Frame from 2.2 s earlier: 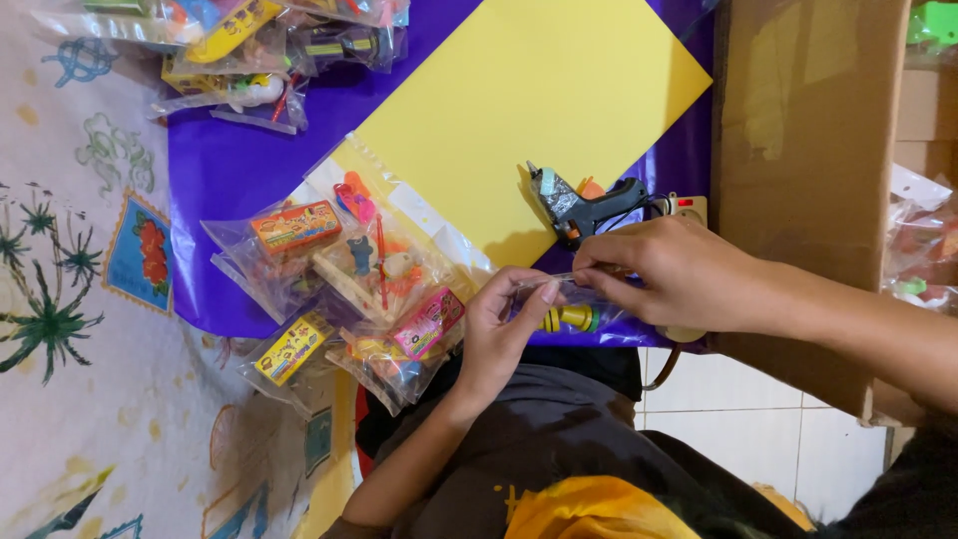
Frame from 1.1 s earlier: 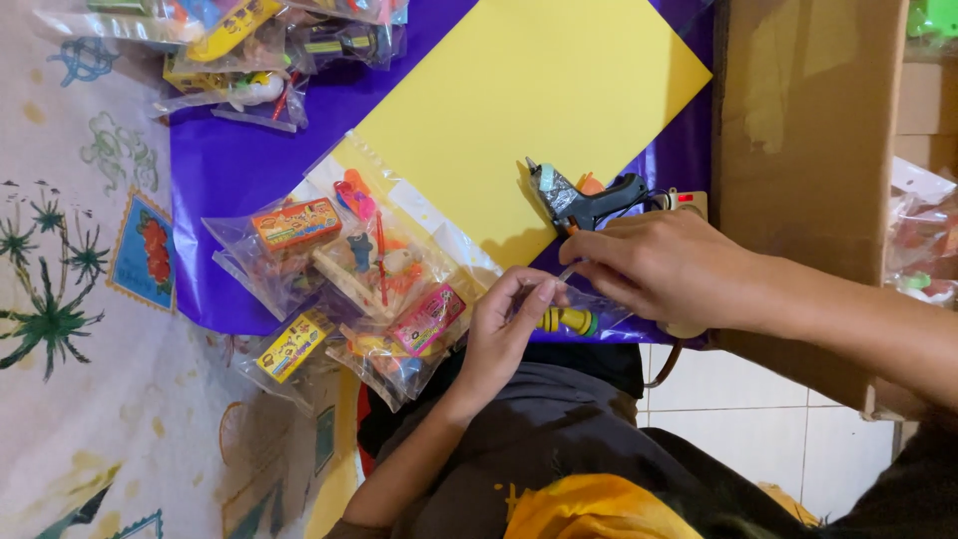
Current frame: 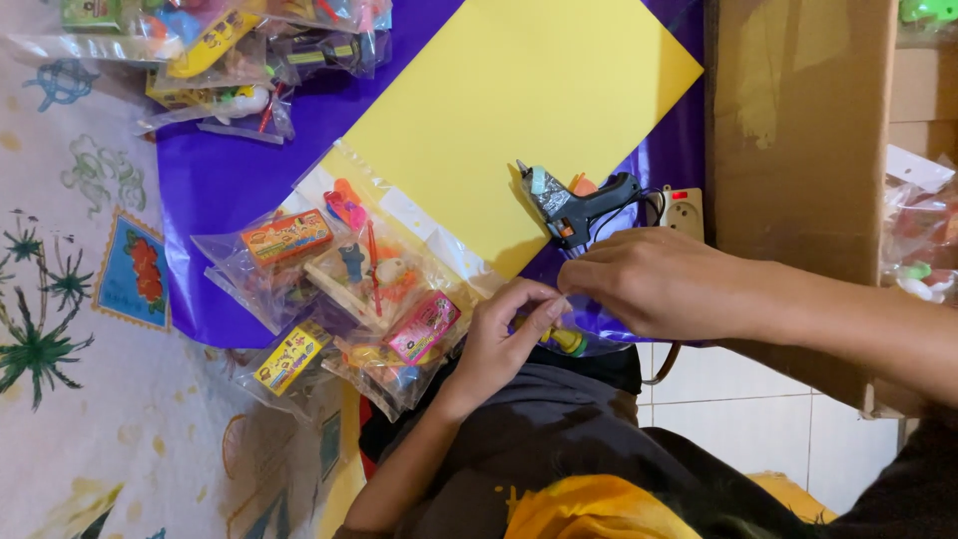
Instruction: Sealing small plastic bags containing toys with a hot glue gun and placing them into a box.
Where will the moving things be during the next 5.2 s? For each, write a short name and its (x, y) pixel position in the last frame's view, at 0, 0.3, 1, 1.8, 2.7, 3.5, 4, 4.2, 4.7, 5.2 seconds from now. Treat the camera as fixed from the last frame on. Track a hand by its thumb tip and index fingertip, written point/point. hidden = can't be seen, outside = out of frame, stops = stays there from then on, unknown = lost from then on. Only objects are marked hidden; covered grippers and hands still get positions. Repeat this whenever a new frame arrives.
clear bag with yellow and green toy: (569, 337) (565, 341) (542, 318) (545, 310) (547, 331) (557, 328) (544, 330) (550, 337) (486, 294) (481, 264)
thin white adhesive backing strip: (563, 272) (563, 271) hidden hidden (669, 198) (684, 237) stops
left hand: (558, 303)/(567, 310) (562, 310)/(569, 313) (517, 274)/(523, 284) (511, 263)/(521, 275) (532, 279)/(530, 286) (541, 287)/(538, 289) (527, 293)/(524, 289) (543, 301)/(541, 300) (467, 285)/(467, 250) (488, 284)/(474, 247)
right hand: (597, 286)/(567, 294) (600, 259)/(568, 259) (626, 243)/(618, 249) (653, 276)/(609, 249) (585, 263)/(598, 259) (607, 291)/(613, 285) (680, 342)/(671, 288) (615, 339)/(611, 301) (514, 265)/(501, 266) (488, 249)/(485, 236)

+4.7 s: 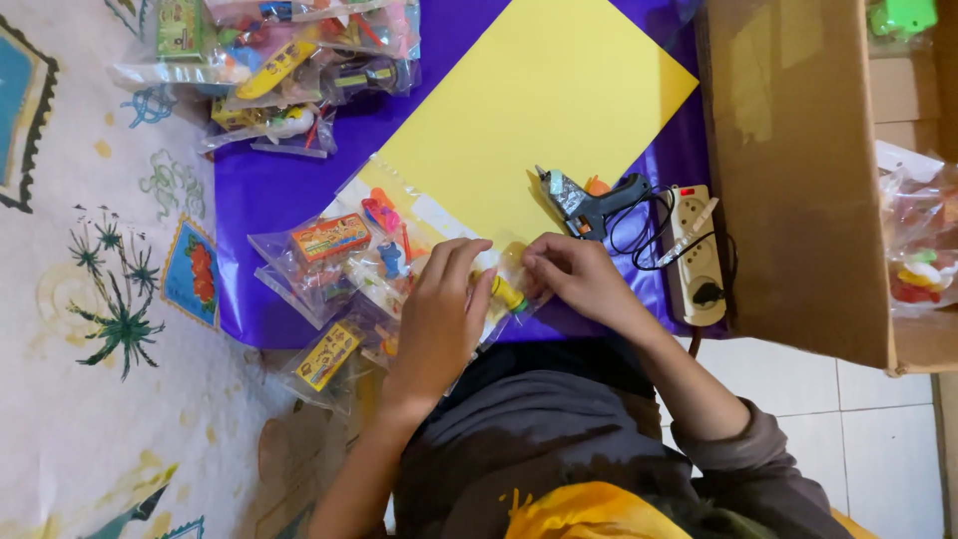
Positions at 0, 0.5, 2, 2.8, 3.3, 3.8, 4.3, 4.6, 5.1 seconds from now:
clear bag with yellow and green toy: (507, 287) (500, 264) stops
black hot glue gun: (585, 205) (585, 205) (570, 207) (543, 216) (546, 218) (561, 207) (551, 229) (544, 224) (538, 221)
left hand: (491, 274)/(490, 242) (506, 283)/(493, 248) (516, 288)/(502, 244) (514, 290)/(507, 237) (513, 287)/(510, 228) (515, 288)/(508, 233) stops
right hand: (531, 264)/(518, 265) (506, 250)/(502, 239) (556, 235)/(561, 229) (524, 242)/(531, 234) (525, 238)/(528, 245) (540, 231)/(550, 256) (543, 251)/(556, 251) (539, 251)/(550, 246) (533, 248)/(547, 242)

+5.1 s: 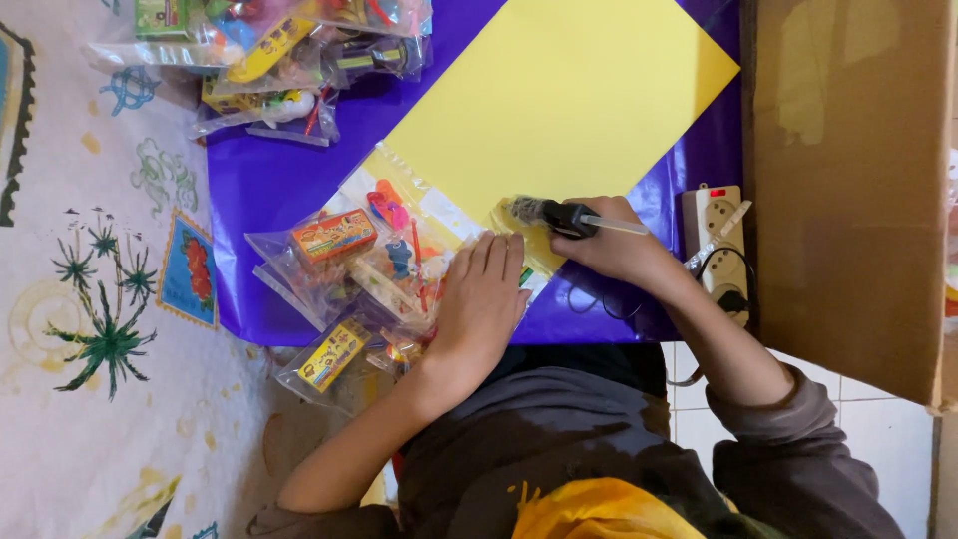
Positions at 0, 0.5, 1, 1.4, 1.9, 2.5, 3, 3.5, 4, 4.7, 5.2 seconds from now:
black hot glue gun: (555, 216) (552, 216) (551, 216) (552, 217) (555, 212) (568, 207) (588, 216) (600, 202) (499, 168) (480, 180) (540, 128)
left hand: (527, 292)/(518, 232) (528, 291)/(518, 231) (529, 288)/(518, 232) (527, 288)/(518, 231) (528, 291)/(518, 231) (525, 289)/(518, 230) (524, 292)/(514, 232) (526, 291)/(515, 233) (523, 293)/(509, 242) (522, 290)/(506, 253) (526, 291)/(510, 236)
right hand: (550, 244)/(564, 238) (548, 245)/(561, 237) (549, 245)/(561, 238) (552, 247)/(563, 239) (548, 242)/(572, 240) (574, 240)/(579, 221) (566, 244)/(579, 234) (575, 216)/(568, 212) (490, 192)/(528, 208) (469, 204)/(504, 202) (510, 152)/(531, 177)

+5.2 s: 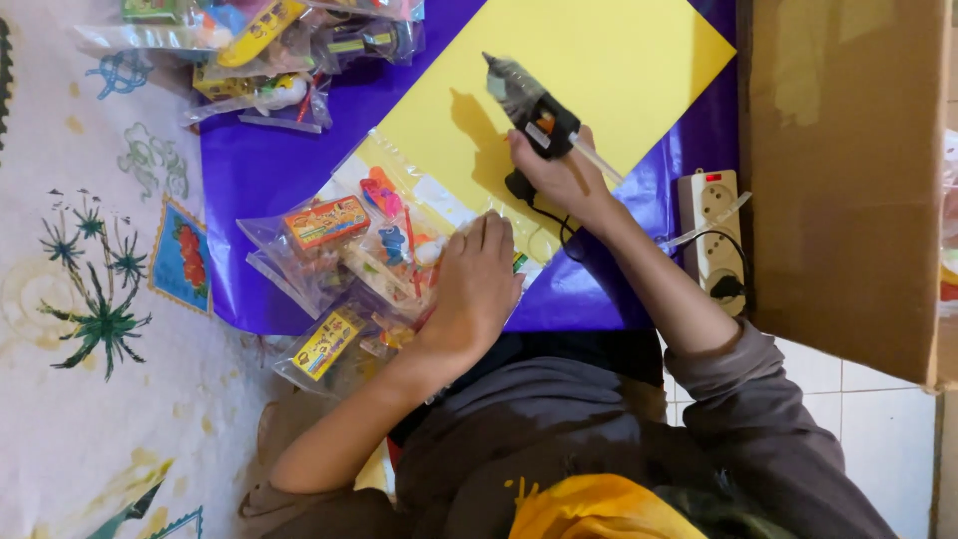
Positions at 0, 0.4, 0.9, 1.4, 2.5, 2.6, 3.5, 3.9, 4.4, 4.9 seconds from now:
clear bag with yellow and green toy: (515, 258) (521, 258) (520, 245) (516, 226) (501, 191) (500, 193) (500, 195) (502, 199) (503, 201) (509, 222)
black hot glue gun: (533, 109) (485, 161) (599, 162) (636, 233) (569, 223) (568, 224) (565, 225) (566, 227) (569, 230) (606, 227)
left hand: (521, 276)/(505, 221) (526, 276)/(511, 228) (532, 280)/(511, 227) (525, 234)/(498, 226) (501, 198)/(499, 197) (500, 198)/(498, 197) (502, 200)/(495, 200) (501, 206)/(498, 207) (502, 207)/(497, 208) (516, 230)/(510, 218)
right hand: (502, 134)/(525, 160) (480, 184)/(504, 187) (585, 182)/(588, 191) (614, 254)/(599, 273) (561, 249)/(575, 272) (562, 246)/(577, 270) (559, 246)/(574, 265) (558, 253)/(575, 263) (559, 258)/(582, 268) (596, 261)/(627, 263)

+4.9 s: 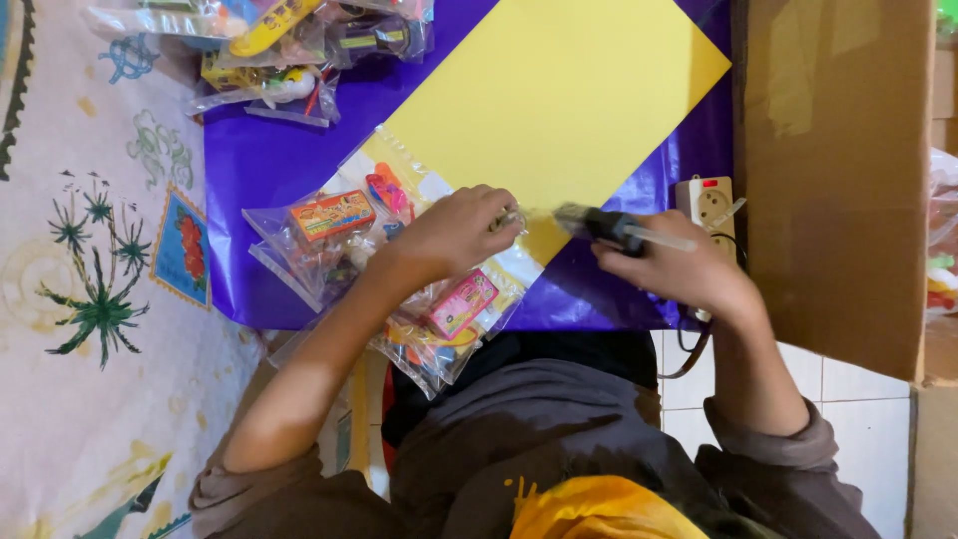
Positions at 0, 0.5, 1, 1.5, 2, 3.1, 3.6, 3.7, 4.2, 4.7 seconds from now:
clear bag with yellow and green toy: (507, 220) (503, 241) (513, 246) (511, 246) (513, 243) (502, 236) (502, 236) (502, 236) (502, 236) (511, 230)
black hot glue gun: (603, 226) (590, 163) (495, 170) (496, 177) (588, 148) (593, 185) (592, 200) (593, 205) (607, 205) (618, 184)
left hand: (514, 228)/(507, 216) (506, 276)/(511, 234) (514, 299)/(508, 233) (515, 295)/(506, 241) (518, 275)/(511, 208) (542, 524)/(548, 521) outside/(509, 530) (501, 532)/(507, 521) (544, 304)/(542, 259) (540, 240)/(530, 223)
right hand: (593, 259)/(623, 263) (567, 187)/(576, 200) (485, 190)/(512, 194) (486, 197)/(515, 203) (556, 167)/(563, 177) (559, 202)/(569, 207) (556, 216)/(558, 228) (560, 220)/(559, 236) (572, 217)/(554, 249) (592, 192)/(564, 223)

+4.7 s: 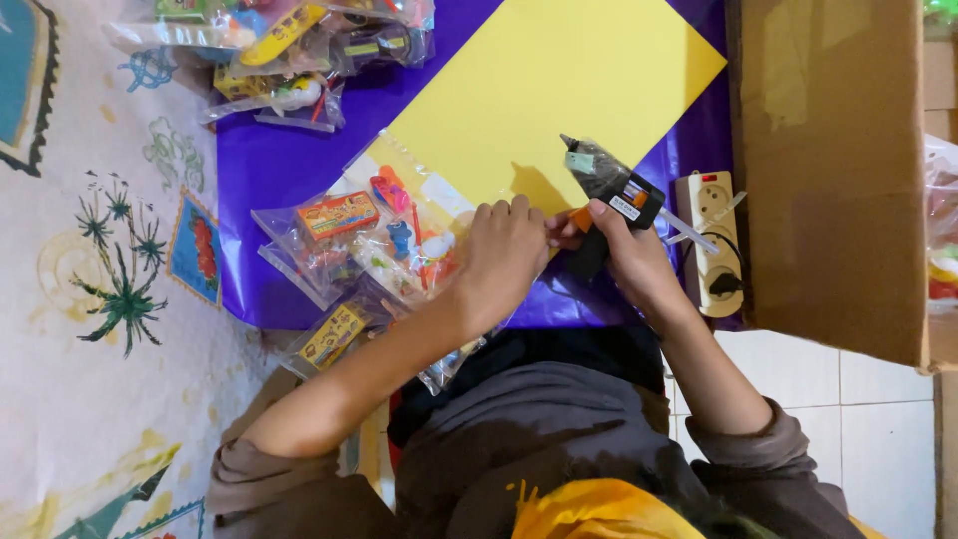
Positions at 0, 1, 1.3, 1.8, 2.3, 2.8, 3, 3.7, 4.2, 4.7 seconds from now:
clear bag with yellow and green toy: (510, 234) (523, 214) stops
black hot glue gun: (611, 186) (589, 250) (586, 249) (582, 248) (582, 249) (584, 250) stops
left hand: (539, 243)/(529, 227) (530, 213)/(514, 237) (532, 213)/(516, 237) stops
right hand: (586, 194)/(561, 225) (577, 282)/(580, 282) (575, 279)/(580, 281) (575, 281)/(584, 285) (572, 282)/(585, 284) (571, 281)/(587, 283) (572, 282)/(586, 282) (575, 284)/(589, 283) (575, 283)/(594, 286) (573, 282)/(598, 286)

